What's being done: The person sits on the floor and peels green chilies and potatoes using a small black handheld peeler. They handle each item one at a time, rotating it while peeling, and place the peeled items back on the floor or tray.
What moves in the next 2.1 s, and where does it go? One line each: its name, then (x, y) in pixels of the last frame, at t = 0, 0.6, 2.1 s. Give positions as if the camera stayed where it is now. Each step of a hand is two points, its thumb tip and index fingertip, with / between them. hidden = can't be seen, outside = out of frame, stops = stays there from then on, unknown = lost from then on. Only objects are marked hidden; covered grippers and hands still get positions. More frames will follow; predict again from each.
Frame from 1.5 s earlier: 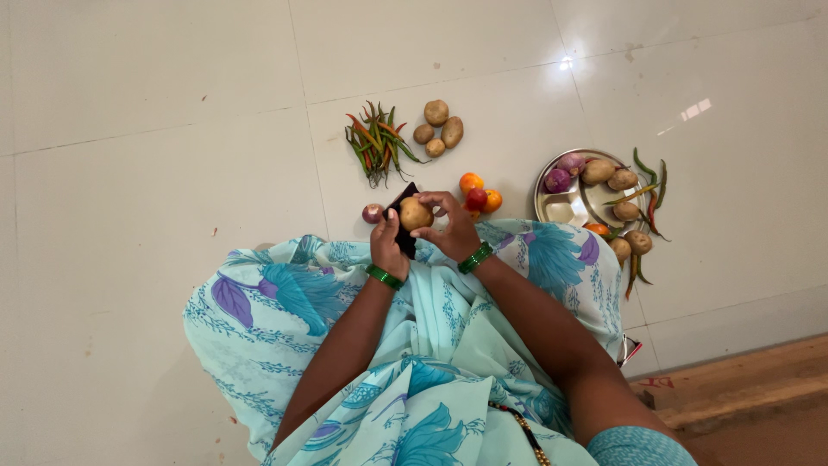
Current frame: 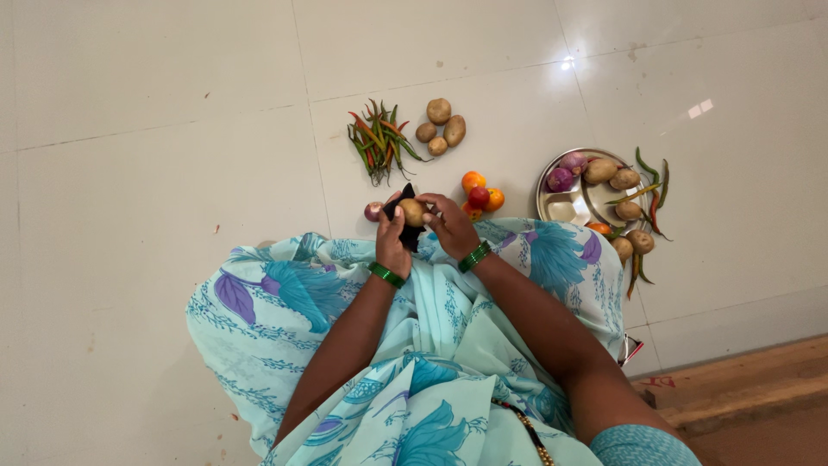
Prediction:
round brown potato: (410, 212) (417, 207) (436, 201)
small black cloth: (409, 233) (407, 225) (418, 218)
left hand: (396, 208)/(399, 193) (400, 208)/(402, 192) (414, 213)/(422, 199)
right hand: (424, 216)/(421, 198) (419, 218)/(424, 194) (427, 212)/(438, 182)

